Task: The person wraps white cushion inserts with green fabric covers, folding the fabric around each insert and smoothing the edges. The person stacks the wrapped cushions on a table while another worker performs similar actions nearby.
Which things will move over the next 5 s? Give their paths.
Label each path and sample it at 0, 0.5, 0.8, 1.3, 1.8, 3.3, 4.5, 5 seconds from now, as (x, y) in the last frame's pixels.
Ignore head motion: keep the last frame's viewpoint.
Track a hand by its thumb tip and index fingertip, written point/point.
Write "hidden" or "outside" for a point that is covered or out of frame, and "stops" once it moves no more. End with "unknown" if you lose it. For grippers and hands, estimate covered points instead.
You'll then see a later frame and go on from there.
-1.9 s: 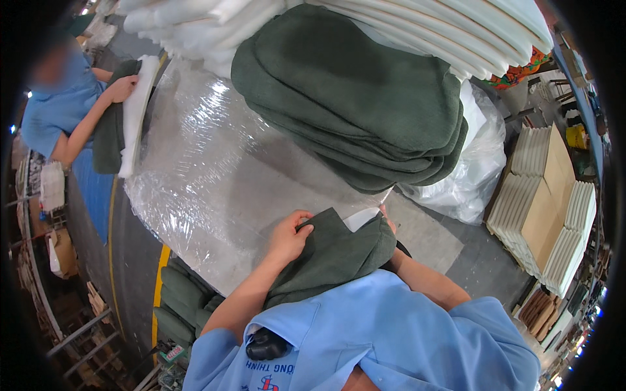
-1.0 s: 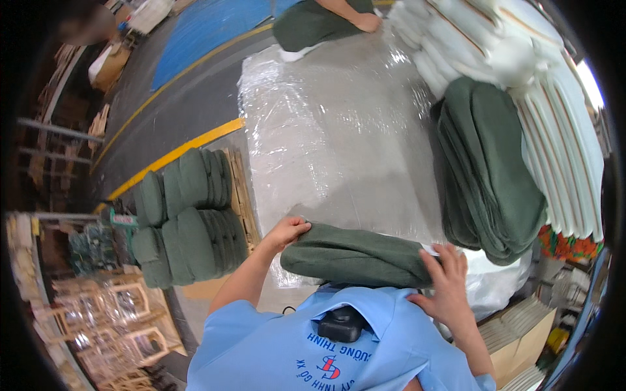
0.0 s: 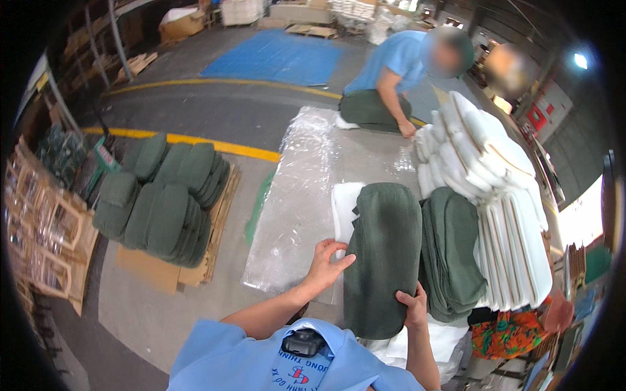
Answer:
cushion in green fabric cover: (382, 258) (361, 247) (301, 264) (270, 267) (272, 272) (280, 264) (278, 290) (281, 297)
left hand: (351, 256)/(344, 247) (362, 207)/(358, 213) (324, 244)/(318, 249) (299, 266)/(294, 265) (306, 274)/(300, 269) (312, 263)/(311, 263) (315, 297)/(308, 288) (319, 306)/(313, 296)
right hand: (396, 293)/(401, 276) (338, 290)/(346, 270) (272, 295)/(273, 281) (250, 291)/(250, 285) (336, 287)/(337, 287) (337, 269)/(337, 268) (310, 325)/(313, 306) (299, 321)/(300, 300)

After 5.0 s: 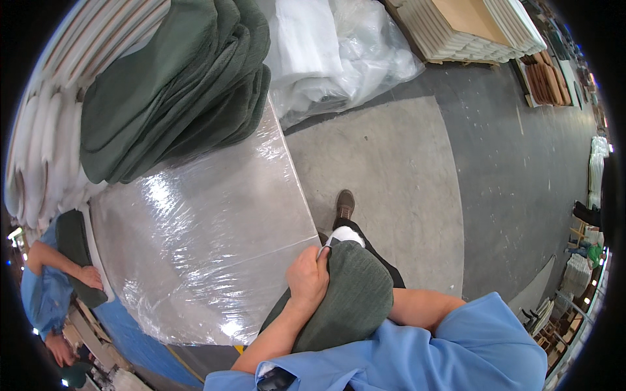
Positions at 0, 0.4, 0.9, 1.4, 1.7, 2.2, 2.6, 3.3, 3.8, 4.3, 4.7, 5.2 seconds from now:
cushion in green fabric cover: (340, 298) (325, 301) (329, 297) (328, 295) (325, 298) (327, 302) (338, 309) (345, 301) (345, 308) (346, 311) (339, 311) (336, 308)
left hand: (327, 248)/(318, 260) (302, 283)/(300, 286) (285, 282)/(281, 295) (288, 275)/(283, 290) (295, 270)/(292, 280) (334, 247)/(330, 245) (355, 248)/(349, 245) (356, 237)/(343, 247) (361, 240)/(347, 247) (353, 248)/(342, 247) (346, 256)/(333, 253) (344, 252)/(331, 250)
right hand: (357, 244)/(330, 258) (359, 236)/(332, 248) (350, 247)/(332, 256) (343, 255)/(330, 259) (337, 254)/(330, 255) (353, 235)/(350, 231) (368, 243)/(369, 245) (355, 231)/(353, 236) (363, 236)/(363, 242) (345, 255)/(345, 257) (340, 259)/(342, 262) (370, 246)/(368, 256)

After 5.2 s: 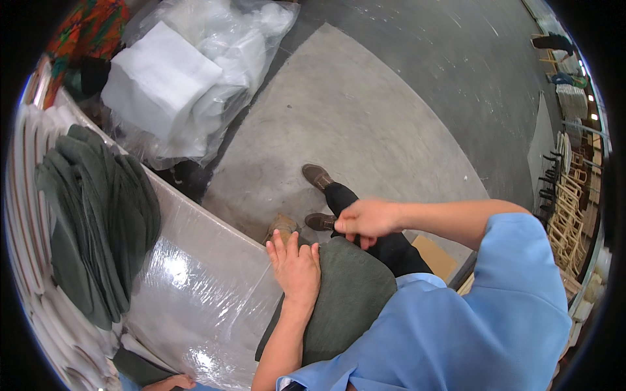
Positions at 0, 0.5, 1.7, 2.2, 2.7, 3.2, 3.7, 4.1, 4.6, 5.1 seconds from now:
cushion in green fabric cover: (340, 301) (334, 303) (229, 350) (306, 328) (319, 329) (311, 330) (314, 322) (313, 312) (333, 286) (348, 281)
left hand: (316, 246)/(305, 250) (309, 253)/(303, 241) outside/(237, 385) (318, 361)/(283, 350) (310, 265)/(309, 262) (318, 274)/(313, 268) (326, 265)/(316, 264) (306, 241)/(304, 250) (321, 214)/(315, 223) (323, 222)/(319, 230)
right hand: (335, 227)/(344, 233) (318, 252)/(324, 241) (307, 299)/(290, 262) (317, 282)/(321, 280) (325, 277)/(319, 275) (321, 277)/(315, 278) (324, 257)/(319, 269) (314, 241)/(313, 254) (330, 217)/(321, 225) (317, 210)/(318, 227)

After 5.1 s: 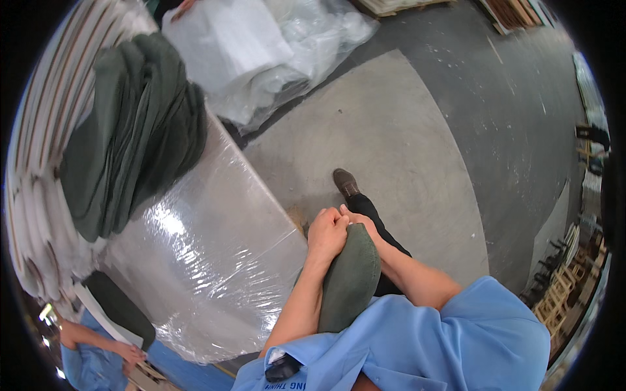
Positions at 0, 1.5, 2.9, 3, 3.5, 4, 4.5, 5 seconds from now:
cushion in green fabric cover: (347, 282) (321, 289) (319, 299) (318, 295) (320, 290) (322, 295) (318, 306) (317, 292)
left hand: (345, 218)/(338, 225) (325, 229)/(320, 234) (272, 302)/(273, 299) (275, 301)/(275, 296) (277, 308)/(286, 307) (270, 309)/(280, 310) (273, 328)/(266, 323) (303, 343)/(307, 332)
right hand: (341, 207)/(337, 223) (300, 235)/(299, 233) (292, 267)/(295, 247) (290, 265)/(290, 241) (264, 244)/(276, 243) (264, 245)/(277, 247) (261, 258)/(257, 241) (297, 247)/(312, 235)

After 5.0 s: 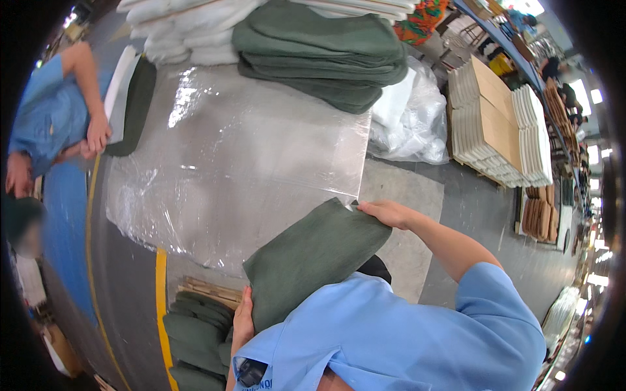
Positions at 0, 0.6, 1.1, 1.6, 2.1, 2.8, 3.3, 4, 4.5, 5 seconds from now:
cushion in green fabric cover: (313, 256) (313, 198) (314, 193) (312, 260) (322, 255) (323, 257) (324, 258) (327, 262) (328, 264) (316, 252)
left hand: (249, 295)/(252, 292) (253, 253)/(220, 237) (205, 254)/(231, 235) (277, 257)/(274, 251) (277, 247)/(273, 246) (249, 270)/(241, 266) (274, 312)/(267, 311) (265, 297)/(276, 306) (260, 293)/(273, 297) (324, 277)/(314, 258)
right hand: (359, 203)/(358, 212) (387, 181)/(372, 176) (375, 244)/(370, 196) (349, 267)/(325, 274) (312, 207)/(309, 201) (322, 172)/(321, 167) (357, 200)/(369, 194) (350, 186)/(365, 189) (346, 185)/(358, 191) (340, 266)/(331, 251)

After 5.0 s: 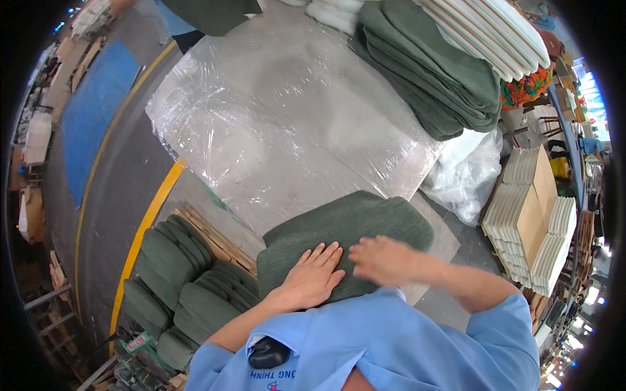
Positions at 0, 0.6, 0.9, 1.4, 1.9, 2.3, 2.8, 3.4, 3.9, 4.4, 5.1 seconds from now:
cushion in green fabric cover: (342, 244) (339, 252) (340, 250) (344, 247) (338, 234) (329, 224) (356, 224) (342, 227) (331, 265) (330, 258) (331, 256)
left hand: (339, 272)/(336, 249) (320, 242)/(315, 225) (294, 270)/(294, 254) (251, 259)/(259, 253) (225, 250)/(251, 243) (232, 236)/(250, 235) (339, 230)/(329, 200) (334, 269)/(330, 254) (309, 241)/(304, 217) (309, 218)/(301, 219) (305, 218)/(293, 221)
right hand: (359, 269)/(356, 250) (347, 238)/(347, 218) (370, 258)/(369, 235) (403, 190)/(392, 198) (428, 174)/(402, 194) (410, 169)/(389, 177) (406, 197)/(404, 193) (344, 188)/(345, 181) (320, 226)/(318, 219) (337, 208)/(341, 210) (339, 209)/(348, 209)

